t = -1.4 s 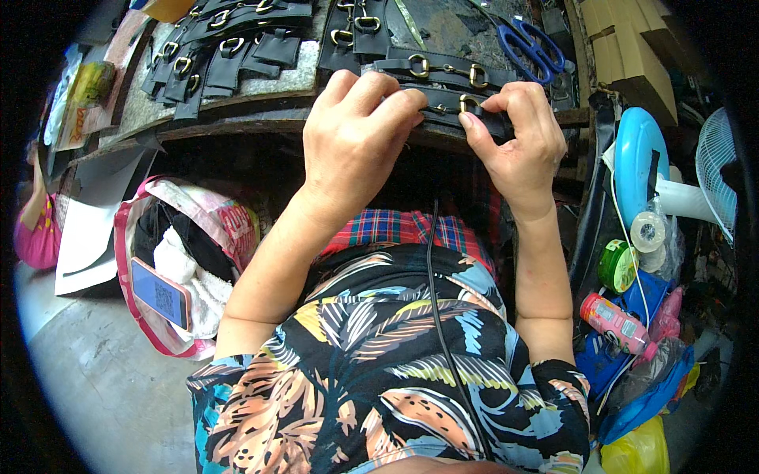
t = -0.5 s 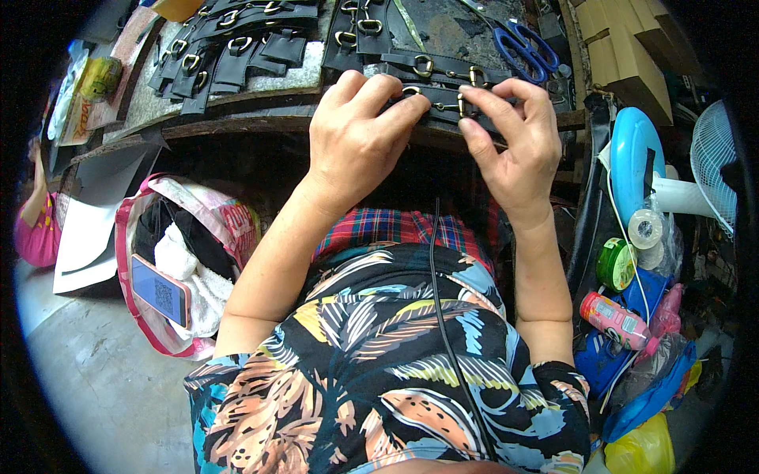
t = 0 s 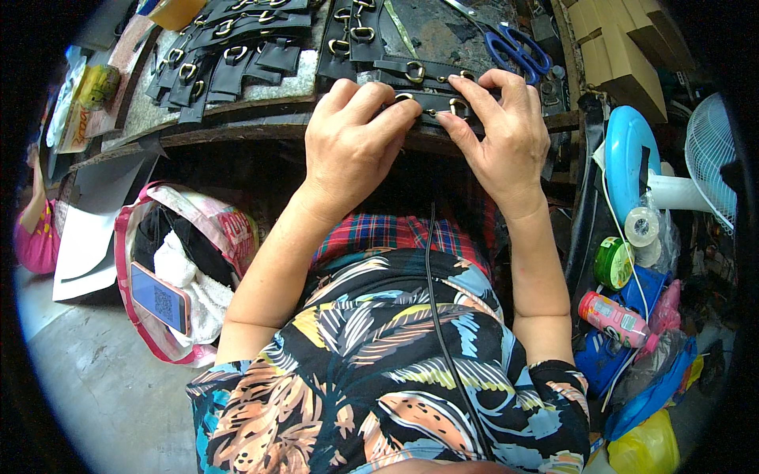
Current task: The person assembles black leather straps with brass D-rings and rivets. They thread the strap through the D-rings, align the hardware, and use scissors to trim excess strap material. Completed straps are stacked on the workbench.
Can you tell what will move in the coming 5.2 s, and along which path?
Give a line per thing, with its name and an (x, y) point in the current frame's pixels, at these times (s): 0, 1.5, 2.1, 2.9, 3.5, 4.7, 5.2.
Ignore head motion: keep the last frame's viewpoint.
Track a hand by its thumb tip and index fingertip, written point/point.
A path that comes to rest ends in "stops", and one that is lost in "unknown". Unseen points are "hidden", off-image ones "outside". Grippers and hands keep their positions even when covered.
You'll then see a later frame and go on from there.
left hand: (402, 122)/(414, 106) (452, 126)/(457, 104) (451, 125)/(454, 99) (456, 124)/(463, 88) (446, 122)/(458, 83) (428, 115)/(423, 103) (420, 114)/(416, 99)
right hand: (444, 114)/(459, 80) (496, 121)/(498, 107) (491, 117)/(487, 103) (472, 118)/(477, 79) (473, 116)/(484, 108) (464, 123)/(472, 103) (458, 120)/(470, 110)

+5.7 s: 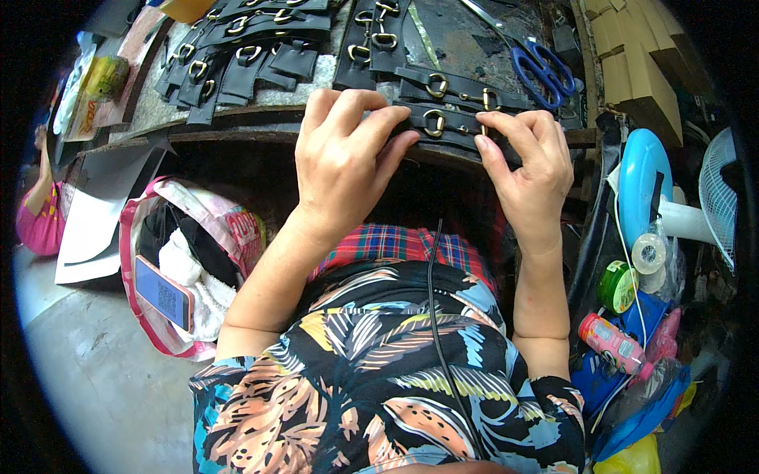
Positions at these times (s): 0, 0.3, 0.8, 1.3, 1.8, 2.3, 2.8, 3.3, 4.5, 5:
left hand: (406, 134)/(403, 113) (401, 136)/(402, 113) (398, 132)/(404, 112) (376, 128)/(396, 100) (413, 88)/(416, 75) stops
right hand: (478, 138)/(483, 118) (468, 138)/(470, 119) (433, 139)/(433, 126) (505, 131)/(505, 117) (511, 110)/(514, 102) (513, 115)/(516, 109) (516, 115)/(521, 107) (470, 127)/(482, 97) (496, 145)/(476, 127) (484, 151)/(473, 136)

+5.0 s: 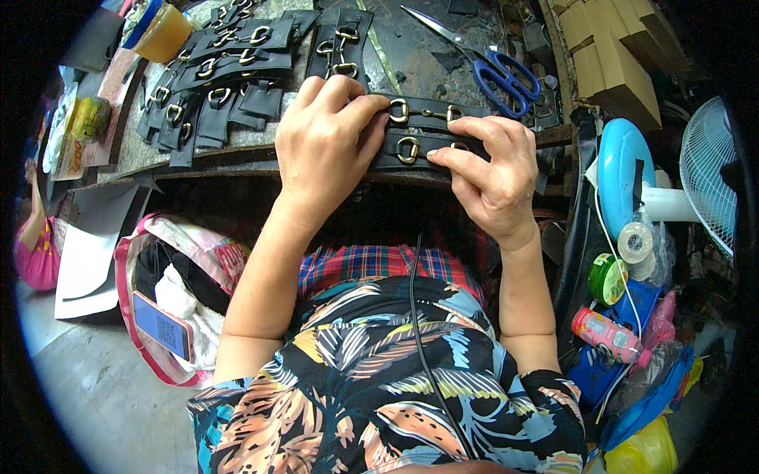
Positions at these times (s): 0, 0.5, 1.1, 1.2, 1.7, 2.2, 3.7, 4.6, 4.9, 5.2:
black leather strap with brass horsebit: (426, 114) (426, 114) (426, 114) (426, 114) (411, 109) (409, 107) (424, 103) (433, 98) (432, 105) (426, 102)
left hand: (378, 115)/(380, 102) (380, 115)/(381, 96) (351, 113)/(355, 82) (338, 117)/(346, 83) (362, 106)/(358, 77) (399, 100)/(392, 87) (405, 111)/(398, 63) (405, 94)/(412, 87) (399, 88)/(408, 90) (391, 78)/(401, 79)
right hand: (453, 167)/(439, 155) (489, 114)/(482, 103) (485, 99)/(478, 87) (460, 101)/(453, 89) (422, 88)/(421, 76) (420, 105)/(426, 96) (408, 108)/(419, 101) (415, 91)/(424, 100) (429, 76)/(421, 95) (423, 91)/(420, 95)

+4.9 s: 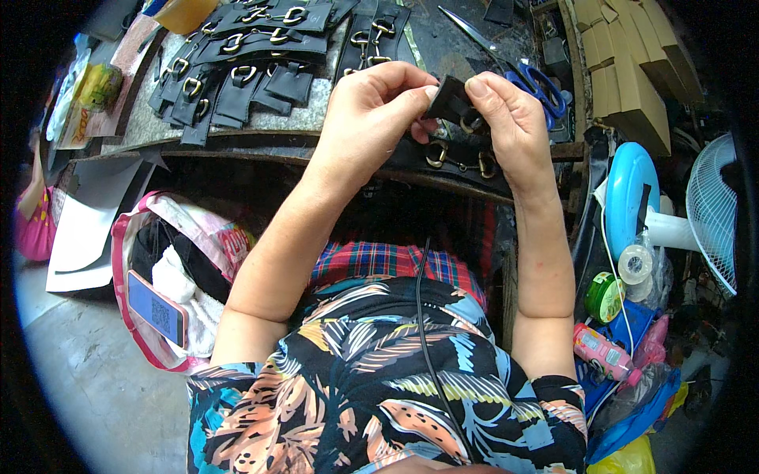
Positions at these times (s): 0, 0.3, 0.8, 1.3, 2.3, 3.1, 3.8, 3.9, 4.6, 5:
black leather strap with brass horsebit: (463, 110) (457, 106) (449, 108) (452, 118) (450, 115) (458, 85) (463, 92) (463, 95) (463, 95) (453, 99)
left hand: (433, 89)/(441, 92) (427, 78)/(435, 80) (429, 105)/(423, 94) (397, 110)/(404, 89) (397, 112)/(407, 102) (480, 78)/(473, 63) (486, 75)/(482, 57) (485, 78)/(481, 63) (486, 76)/(477, 63) (474, 71)/(475, 68)
right hand: (465, 81)/(452, 98) (457, 95)/(451, 99) (448, 103)/(445, 101) (461, 101)/(471, 91) (499, 113)/(503, 105) (495, 61)/(506, 44) (502, 56)/(498, 45) (503, 58)/(498, 47) (502, 53)/(496, 51) (499, 60)/(490, 55)

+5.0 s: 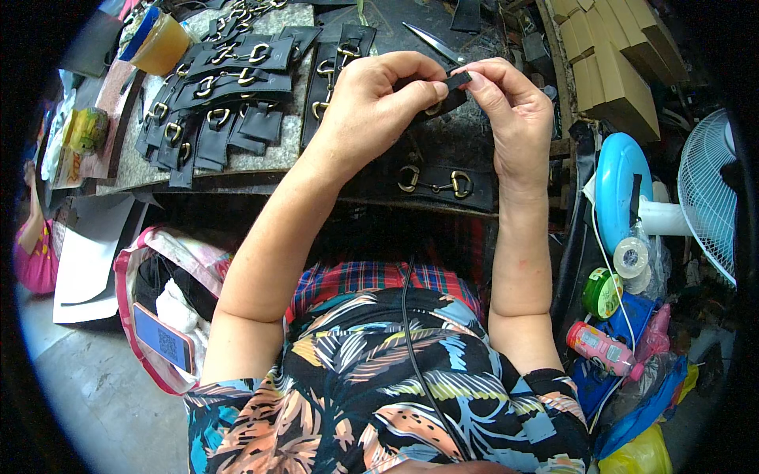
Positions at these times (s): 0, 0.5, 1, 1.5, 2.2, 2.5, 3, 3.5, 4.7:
black leather strap with brass horsebit: (423, 118) (426, 114) (418, 113) (421, 108) (430, 96) (432, 100) (439, 97) (428, 75) (431, 84)
left hand: (440, 89)/(442, 84) (438, 86)/(438, 79) (440, 81)/(441, 84) (440, 76)/(435, 84) (447, 99)/(442, 89) (447, 89)/(446, 86) (439, 73)/(438, 34) (407, 47)/(421, 49) (409, 60)/(415, 71)
right hand: (464, 73)/(456, 69) (467, 75)/(463, 70) (446, 95)/(456, 83) (454, 87)/(464, 77) (460, 87)/(460, 84) (458, 81)/(455, 71) (472, 70)/(473, 55) (436, 64)/(436, 52) (429, 82)/(436, 71)

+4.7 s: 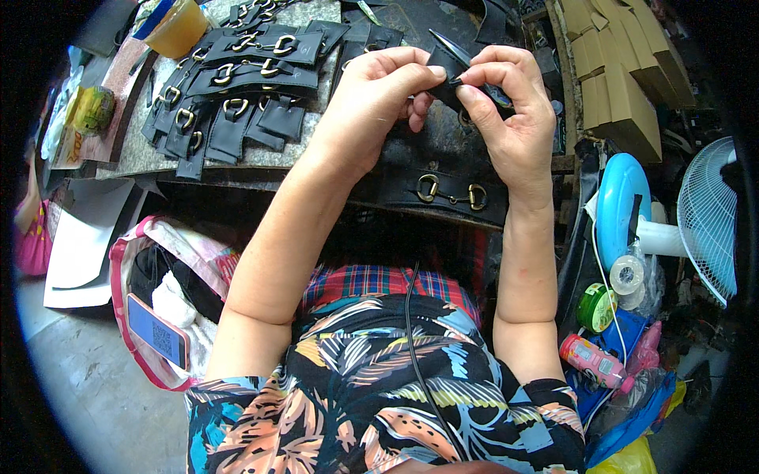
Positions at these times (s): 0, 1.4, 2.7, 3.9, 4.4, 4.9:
black leather strap with brass horsebit: (457, 95) (472, 96) (477, 98) (459, 110) (456, 159) (457, 158)
left hand: (438, 70)/(442, 81) (447, 68)/(452, 71) (453, 78)/(461, 69) (462, 89)/(479, 81) (451, 161)/(461, 151) (452, 157)/(466, 145)
right hand: (454, 93)/(463, 83) (448, 86)/(454, 62) (462, 71)/(466, 70) (515, 88)/(520, 68) (516, 152)/(516, 142) (507, 152)/(511, 150)

